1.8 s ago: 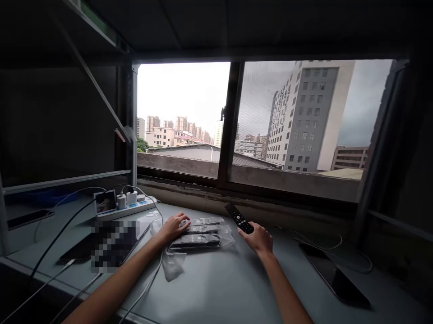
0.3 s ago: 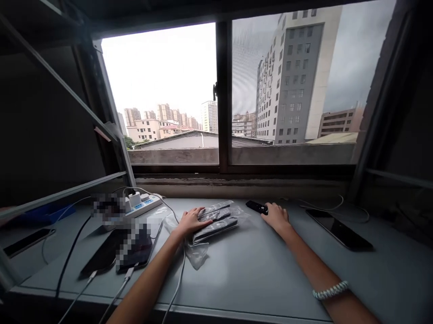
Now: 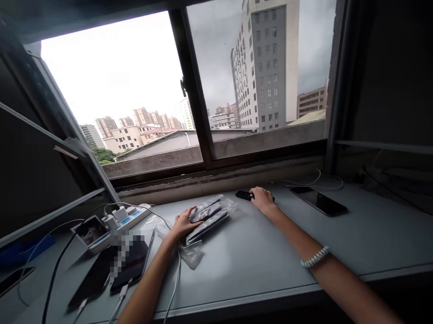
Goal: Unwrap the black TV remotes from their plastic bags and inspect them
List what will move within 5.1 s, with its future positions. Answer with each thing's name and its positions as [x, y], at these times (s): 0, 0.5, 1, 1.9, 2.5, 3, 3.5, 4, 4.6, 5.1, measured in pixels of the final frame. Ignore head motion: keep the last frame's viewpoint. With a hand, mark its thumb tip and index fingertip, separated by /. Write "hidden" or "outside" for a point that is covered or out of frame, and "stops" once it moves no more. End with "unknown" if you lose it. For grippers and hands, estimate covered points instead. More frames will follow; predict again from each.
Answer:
black TV remote: [206, 212] [206, 212] [206, 212] [207, 217] [210, 213] [215, 220] [207, 223] [201, 222] [198, 220] [196, 219]
clear plastic bag: [210, 211] [210, 211] [210, 211] [212, 214] [220, 202] [235, 215] [224, 217] [214, 216] [210, 214] [210, 214]
left hand: [202, 222]/[197, 208] [203, 216]/[200, 207] [196, 212]/[197, 212] [206, 221]/[204, 216] [209, 225]/[202, 211] [217, 228]/[215, 213] [216, 231]/[209, 215] [213, 224]/[208, 212] [207, 219]/[204, 204] [206, 221]/[205, 207]
right hand: [255, 198]/[250, 194] [259, 199]/[253, 197] [261, 199]/[257, 197] [258, 201]/[257, 198] [258, 201]/[261, 200] unknown

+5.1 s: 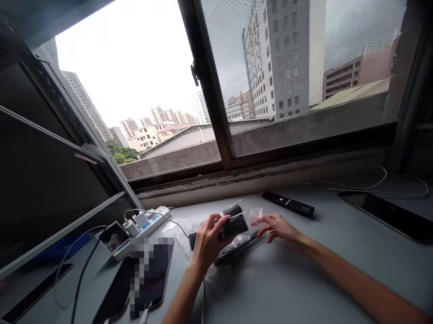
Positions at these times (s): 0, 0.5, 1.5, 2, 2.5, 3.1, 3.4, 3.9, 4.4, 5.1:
black TV remote: [219, 230] [226, 234] [258, 212] [267, 213] [275, 213] [279, 212] [281, 211] [280, 218] stops
clear plastic bag: [234, 223] [240, 228] [227, 224] [237, 224] [239, 231] [244, 227] [246, 223] [242, 227] stops
left hand: [231, 235]/[229, 218] [235, 238]/[236, 219] [231, 232]/[224, 219] [232, 236]/[225, 217] [230, 232]/[227, 227] [224, 226]/[225, 225] [224, 226]/[224, 228] [225, 229]/[225, 234] stops
right hand: [256, 217]/[251, 226] [251, 223]/[251, 232] [279, 189]/[276, 192] unknown

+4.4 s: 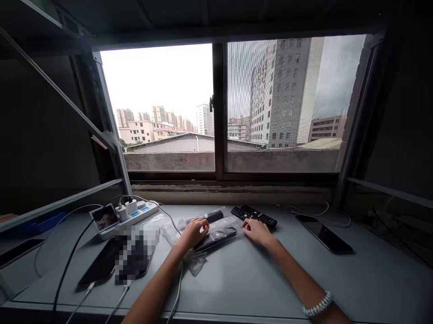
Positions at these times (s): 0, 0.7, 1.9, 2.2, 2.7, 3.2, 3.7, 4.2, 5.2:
clear plastic bag: [221, 226] [220, 227] [220, 227] [220, 230] [221, 231] [221, 229] [215, 213] [221, 225] [221, 225]
left hand: [209, 226]/[209, 230] [208, 227]/[209, 232] [209, 228]/[208, 234] [210, 231]/[209, 235] [209, 232]/[208, 237] [212, 232]/[210, 235] [204, 218]/[204, 220] [213, 228]/[211, 232] [213, 230]/[209, 238]

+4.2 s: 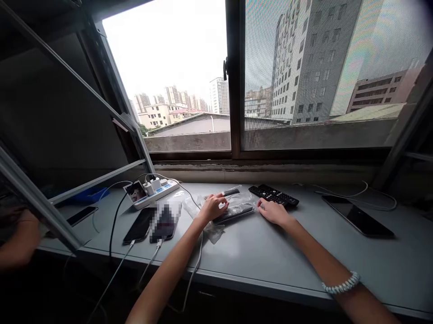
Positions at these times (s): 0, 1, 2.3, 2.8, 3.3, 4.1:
left hand: [228, 203]/[226, 207] [228, 205]/[224, 212] [228, 205]/[225, 211] [224, 201]/[221, 208] [219, 202]/[218, 199] [219, 202]/[218, 194]

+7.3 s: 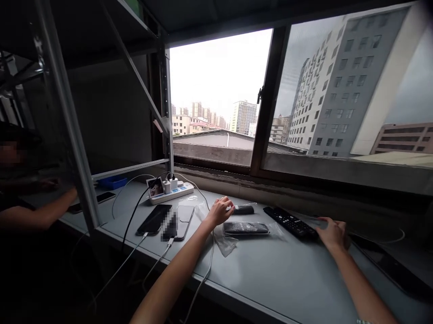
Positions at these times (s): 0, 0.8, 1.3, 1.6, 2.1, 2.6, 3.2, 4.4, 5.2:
clear plastic bag: [313, 222] [329, 229] stops
black remote in plastic wrap: [246, 229] [252, 223] [251, 219] [252, 218] [250, 220] [251, 221] [251, 219] [252, 219] hidden
left hand: [234, 207]/[233, 210] [249, 230]/[244, 219] stops
right hand: [319, 225]/[320, 220] [288, 215]/[297, 211] [287, 215]/[296, 212] [287, 216]/[289, 210] [273, 219]/[272, 222] [272, 220]/[272, 224] [272, 221]/[271, 223] [272, 223]/[270, 222] [269, 222]/[267, 223]

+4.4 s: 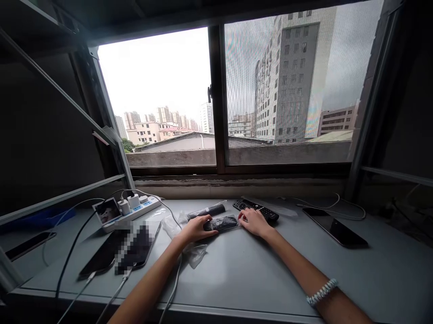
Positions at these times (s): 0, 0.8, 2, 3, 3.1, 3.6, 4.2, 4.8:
empty clear plastic bag: [195, 255] [195, 255] [195, 255] [195, 255] [195, 255] [195, 253] [187, 235] [175, 237]
right hand: [241, 220]/[240, 220] [239, 220]/[237, 221] [251, 216]/[249, 211] [255, 212]/[254, 204] [255, 212]/[254, 204] [255, 214]/[253, 206] [255, 216]/[255, 209] [254, 219]/[255, 212]

